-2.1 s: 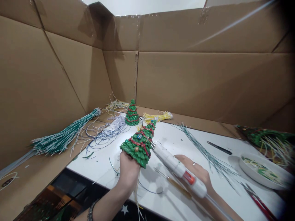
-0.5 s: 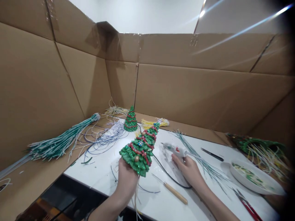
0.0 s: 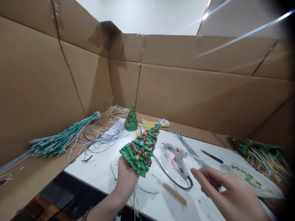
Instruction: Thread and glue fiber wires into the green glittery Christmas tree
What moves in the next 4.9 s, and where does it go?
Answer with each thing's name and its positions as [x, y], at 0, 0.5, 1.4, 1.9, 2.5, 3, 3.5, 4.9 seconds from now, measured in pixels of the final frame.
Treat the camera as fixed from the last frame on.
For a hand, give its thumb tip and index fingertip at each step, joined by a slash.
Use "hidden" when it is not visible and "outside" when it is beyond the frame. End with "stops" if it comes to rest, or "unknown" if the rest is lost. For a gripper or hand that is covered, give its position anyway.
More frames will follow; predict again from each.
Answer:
left hand: [146, 155]/[141, 148] [151, 158]/[142, 153] [150, 159]/[139, 153] [146, 157]/[138, 149] [146, 157]/[136, 151] [146, 162]/[136, 155] unknown
right hand: [192, 173]/[201, 188] [159, 148]/[160, 157] [159, 153]/[153, 154] [155, 152]/[160, 144] [151, 153]/[159, 148] [151, 152]/[158, 146] [153, 154]/[160, 147] [156, 154]/[163, 151]

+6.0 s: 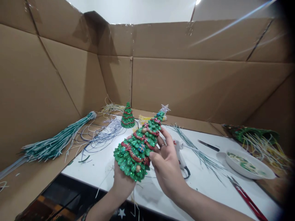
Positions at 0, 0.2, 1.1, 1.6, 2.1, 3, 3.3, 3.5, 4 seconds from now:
large glittery Christmas tree with star: [139, 149] [140, 146] [136, 147] [140, 149] [141, 146] [145, 140] [147, 138] [152, 139] [160, 134]
left hand: [136, 160]/[128, 150] [146, 161]/[133, 145] unknown
right hand: [149, 149]/[159, 127] [149, 147]/[160, 126] [149, 154]/[158, 125] [148, 155]/[161, 126] [152, 147]/[161, 124] [155, 142]/[165, 119] [157, 144]/[169, 118] [170, 138]/[171, 118] [171, 127]/[176, 116]

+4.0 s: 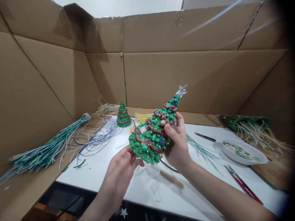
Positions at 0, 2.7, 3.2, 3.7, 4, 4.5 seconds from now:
large glittery Christmas tree with star: [154, 131] [81, 114] [120, 123] [124, 122] stops
yellow and white wire pair: hidden [131, 133] [132, 155] [132, 209] hidden hidden
left hand: [132, 151]/[141, 141] [65, 140]/[70, 126] [112, 138]/[110, 127] [119, 137]/[118, 129] [118, 137]/[116, 128] [118, 137]/[116, 128]
right hand: [164, 123]/[170, 111] [139, 133]/[135, 136] unknown

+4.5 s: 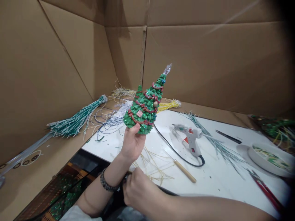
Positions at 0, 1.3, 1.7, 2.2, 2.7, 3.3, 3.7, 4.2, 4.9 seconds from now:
large glittery Christmas tree with star: [146, 107] [113, 95] [112, 93] [121, 97] [142, 107] [140, 107] [144, 108] [148, 111] [152, 114]
loose bunch of pale yellow wires: [151, 165] [140, 133] [136, 130] [142, 121] hidden hidden hidden hidden hidden
yellow and white wire pair: hidden hidden hidden [145, 107] [152, 108] [170, 108] [209, 147] [196, 143] [182, 149]
left hand: [139, 121]/[137, 111] [98, 113]/[98, 102] [97, 112]/[97, 104] [110, 114]/[109, 105] [131, 119]/[131, 110] [131, 117]/[132, 110] [135, 119]/[135, 110] [140, 121]/[139, 112] [143, 124]/[141, 111]
right hand: [130, 188]/[133, 189] [154, 141]/[151, 141] [142, 128]/[140, 131] [149, 118]/[145, 112] unknown

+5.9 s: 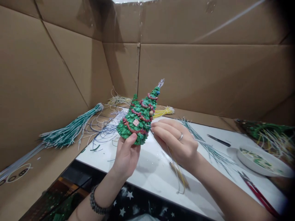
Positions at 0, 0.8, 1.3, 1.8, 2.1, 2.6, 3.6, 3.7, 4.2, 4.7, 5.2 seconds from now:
large glittery Christmas tree with star: [140, 119] [142, 120] [145, 121] [142, 121] [142, 121] [146, 121] [151, 121] [152, 119] [150, 122] [174, 108] [155, 118]
yellow and white wire pair: [173, 161] [178, 164] [194, 166] [188, 165] [186, 162] [180, 166] [179, 133] [178, 122] [177, 112] [158, 144] [152, 161]
left hand: [135, 130]/[133, 122] [138, 134]/[133, 122] [140, 136]/[134, 122] [137, 135]/[133, 122] [136, 134]/[135, 120] [137, 135]/[140, 122] [131, 127]/[139, 119] [135, 129]/[140, 120] [143, 133]/[140, 132] [129, 127]/[128, 125] [127, 133]/[139, 129]
right hand: [155, 133]/[150, 133] [153, 133]/[148, 134] [150, 131]/[157, 137] [153, 132]/[152, 136] [148, 133]/[155, 138] [145, 140]/[152, 135] [151, 124]/[159, 110] [152, 123]/[161, 108] [155, 123]/[158, 110] [180, 109]/[185, 94] [163, 122]/[164, 100]

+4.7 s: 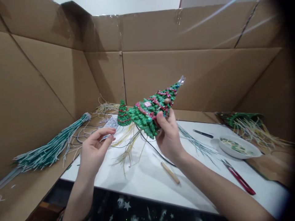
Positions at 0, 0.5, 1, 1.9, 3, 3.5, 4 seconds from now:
large glittery Christmas tree with star: [153, 110] [137, 122] [134, 124] [132, 128] [126, 129] [129, 132] [125, 131]
yellow and white wire pair: [142, 147] [137, 165] [135, 166] [131, 168] [121, 178] [120, 180] [116, 180]
left hand: [114, 134]/[113, 133] [109, 141]/[122, 135] [108, 146]/[126, 136] [115, 143]/[123, 136] [119, 136]/[121, 130] [117, 134]/[123, 136] [117, 136]/[123, 136]
right hand: [156, 111]/[163, 96] [142, 125]/[145, 104] [140, 128]/[142, 106] [134, 141]/[137, 115] [138, 131]/[133, 132] [138, 134]/[133, 137] [138, 137]/[131, 138]

